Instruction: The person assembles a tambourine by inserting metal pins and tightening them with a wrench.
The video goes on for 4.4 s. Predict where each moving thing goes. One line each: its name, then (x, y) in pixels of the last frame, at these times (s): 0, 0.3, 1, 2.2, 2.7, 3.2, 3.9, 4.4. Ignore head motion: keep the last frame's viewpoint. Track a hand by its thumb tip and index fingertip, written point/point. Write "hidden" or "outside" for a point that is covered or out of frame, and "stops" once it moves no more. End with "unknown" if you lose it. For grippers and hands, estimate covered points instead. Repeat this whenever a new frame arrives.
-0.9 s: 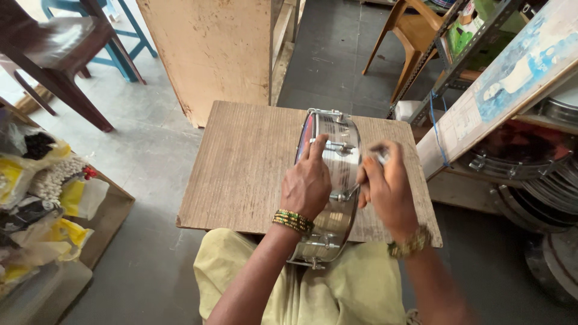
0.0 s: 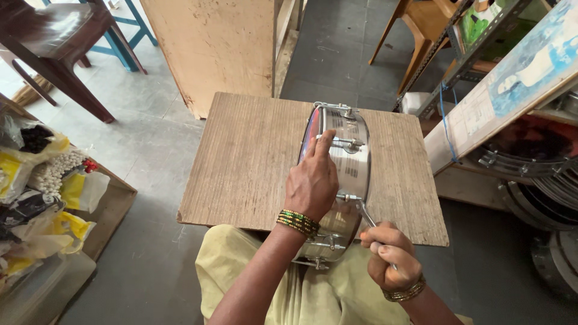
small silver wrench: (376, 233) (370, 225) (377, 229) (380, 227) (393, 207) (373, 239) (393, 228) (393, 245)
left hand: (328, 157)/(329, 129) (328, 159)/(328, 129) (330, 164)/(331, 136) (332, 164)/(332, 134) (336, 176)/(340, 142) (336, 172)/(338, 139) (335, 177)/(337, 142) (337, 171)/(338, 138)
right hand: (376, 238)/(382, 244) (370, 219)/(371, 225) (374, 229)/(378, 229) (375, 217)/(376, 218) (392, 203)/(401, 194) (370, 246)/(381, 252) (397, 223)/(408, 218) (396, 254)/(405, 254)

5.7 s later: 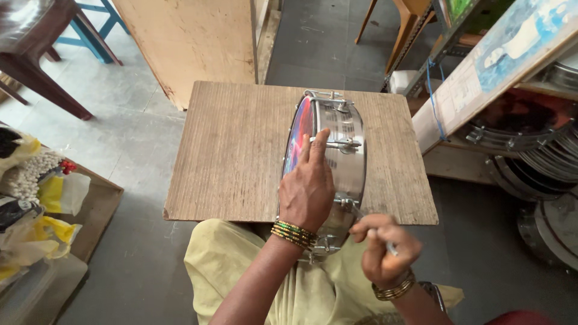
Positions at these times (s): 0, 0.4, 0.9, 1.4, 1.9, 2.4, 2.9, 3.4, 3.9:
steel tambourine drum with colourful head: (324, 173) (326, 171) (325, 175) (327, 175) (327, 177) (328, 174) (329, 188) (320, 187) (313, 180)
small silver wrench: (374, 228) (378, 182) (380, 226) (369, 173) (378, 220) (376, 187) (425, 191) (384, 196) (370, 171)
left hand: (323, 163)/(323, 129) (326, 166)/(325, 128) (325, 164)/(324, 128) (326, 165)/(325, 128) (320, 159)/(320, 124) (323, 162)/(296, 126) (319, 183)/(299, 163) (310, 199)/(293, 160) (307, 194)/(291, 158)
right hand: (375, 229)/(380, 222) (373, 178)/(374, 164) (381, 227)/(392, 220) (366, 168)/(365, 155) (378, 218)/(388, 210) (373, 177)/(375, 163) (434, 183)/(443, 169) (389, 197)/(404, 187) (363, 165)/(372, 148)

